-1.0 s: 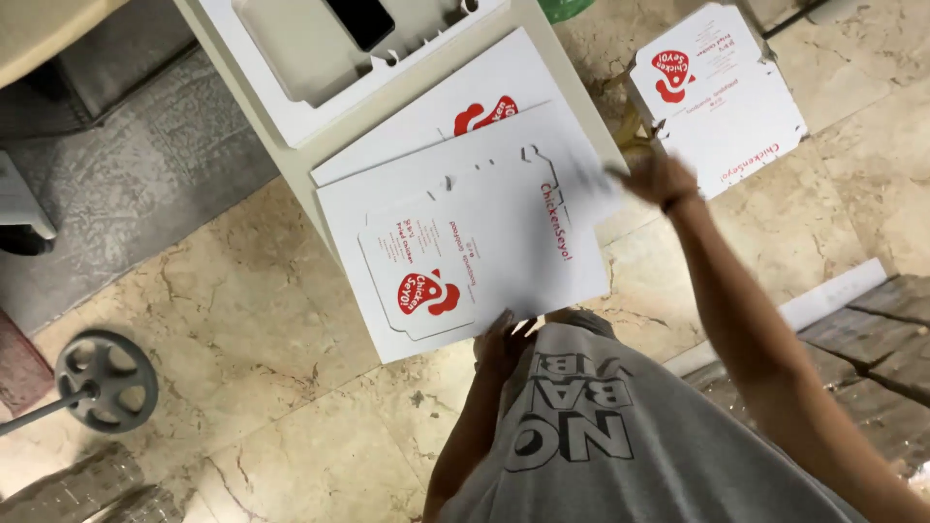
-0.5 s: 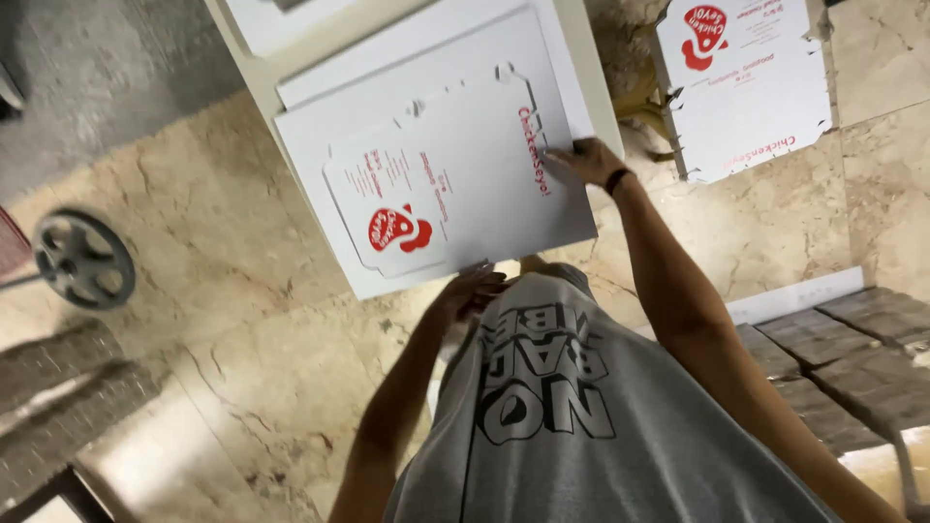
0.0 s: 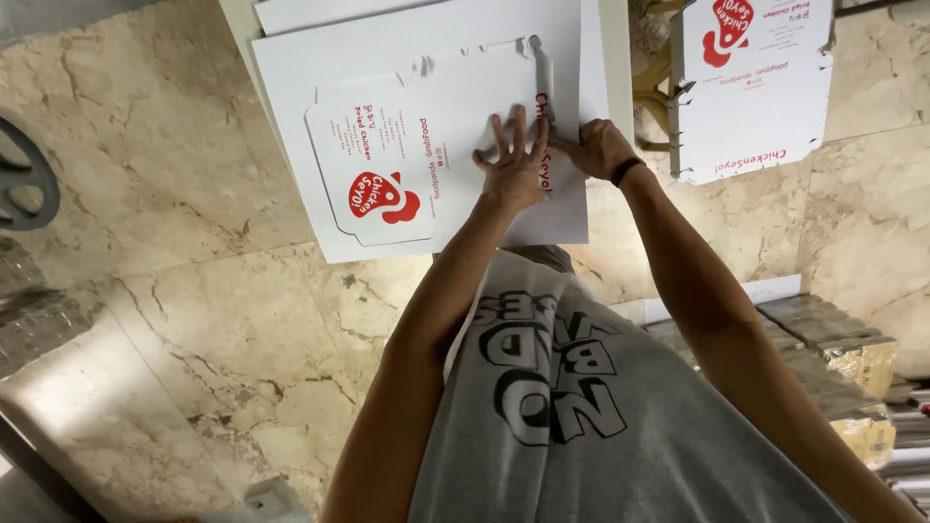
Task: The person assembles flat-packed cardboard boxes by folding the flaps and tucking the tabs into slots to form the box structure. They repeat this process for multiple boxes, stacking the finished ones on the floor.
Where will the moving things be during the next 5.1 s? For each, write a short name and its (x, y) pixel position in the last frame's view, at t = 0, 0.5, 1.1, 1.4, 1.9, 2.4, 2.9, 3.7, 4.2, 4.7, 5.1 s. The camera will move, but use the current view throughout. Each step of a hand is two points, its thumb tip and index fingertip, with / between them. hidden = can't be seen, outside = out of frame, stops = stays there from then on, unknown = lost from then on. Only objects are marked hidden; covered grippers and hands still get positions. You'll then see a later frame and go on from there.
left hand: (545, 201)/(546, 125) (549, 185)/(547, 127) (555, 186)/(552, 125) (557, 189)/(546, 119) (548, 184)/(551, 126) (545, 175)/(551, 127) (538, 221)/(543, 151) (546, 183)/(551, 124) (524, 184)/(547, 132) (517, 211)/(521, 142) (499, 198)/(519, 140)
right hand: (557, 146)/(577, 147) (547, 141)/(570, 139) (549, 143)/(568, 147) (540, 132)/(577, 148) (548, 140)/(568, 150) (562, 170)/(592, 180) (561, 215)/(557, 229) (584, 189)/(571, 208) (542, 206)/(551, 228) (525, 196)/(515, 222) (521, 204)/(521, 226)

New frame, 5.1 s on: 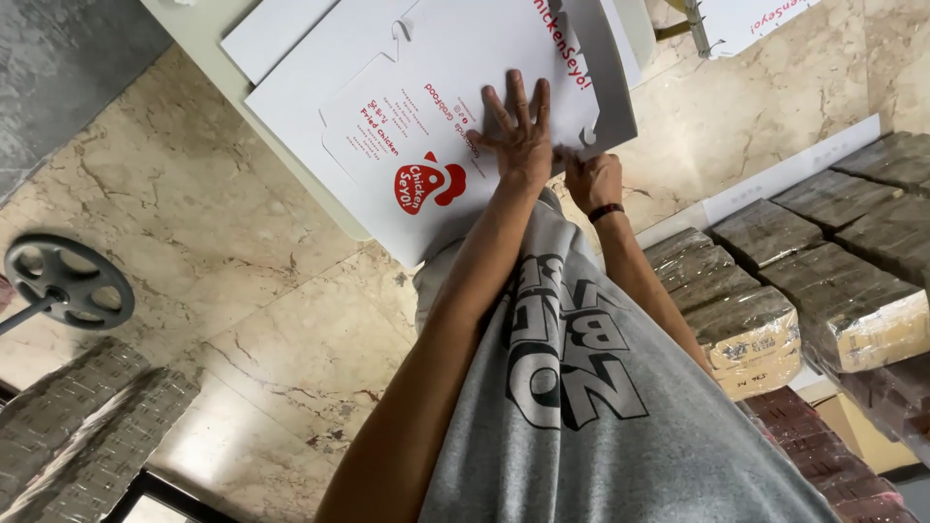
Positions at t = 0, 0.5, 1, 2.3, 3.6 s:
white die-cut cardboard box sheet with red chicken logo: (445, 92) (456, 96) (456, 96) (457, 92) (462, 84)
left hand: (538, 150)/(543, 80) (508, 149)/(532, 90) (503, 181)/(503, 111) (505, 174)/(496, 105) (393, 200)/(360, 212)
right hand: (564, 149)/(570, 171) (572, 144)/(559, 178) (520, 170)/(523, 202) (521, 172)/(544, 204) (592, 17)/outside

